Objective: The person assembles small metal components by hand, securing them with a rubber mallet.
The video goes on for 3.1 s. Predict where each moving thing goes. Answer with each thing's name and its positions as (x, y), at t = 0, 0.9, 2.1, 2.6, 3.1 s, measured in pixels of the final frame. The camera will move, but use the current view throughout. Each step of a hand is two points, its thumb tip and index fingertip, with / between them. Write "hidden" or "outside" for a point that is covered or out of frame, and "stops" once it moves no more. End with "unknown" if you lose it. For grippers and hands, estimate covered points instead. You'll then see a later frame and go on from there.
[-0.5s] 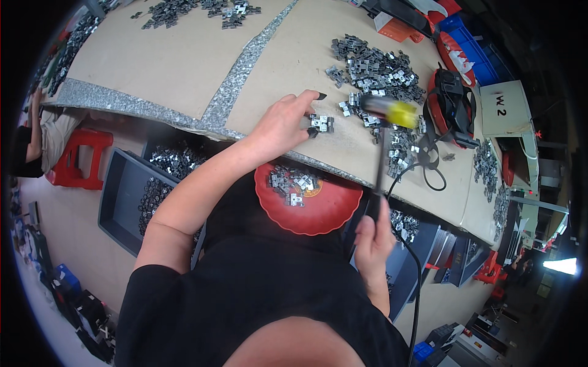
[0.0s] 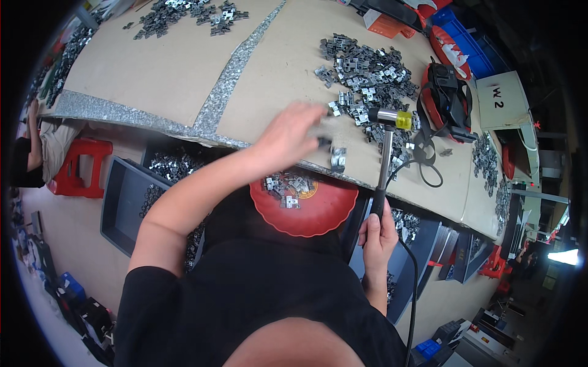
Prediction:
mallet with yellow and black head: (385, 165) (340, 187) (352, 174) (351, 166) (341, 167)
small metal hinge: hidden (302, 93) (303, 113) (307, 120) (311, 128)
left hand: (310, 141)/(327, 118) (294, 101)/(298, 83) (289, 121)/(303, 95) (293, 135)/(305, 97) (303, 138)/(316, 98)
right hand: (374, 217)/(381, 195) (353, 234)/(356, 213) (358, 226)/(360, 204) (356, 217)/(361, 195) (348, 216)/(355, 197)

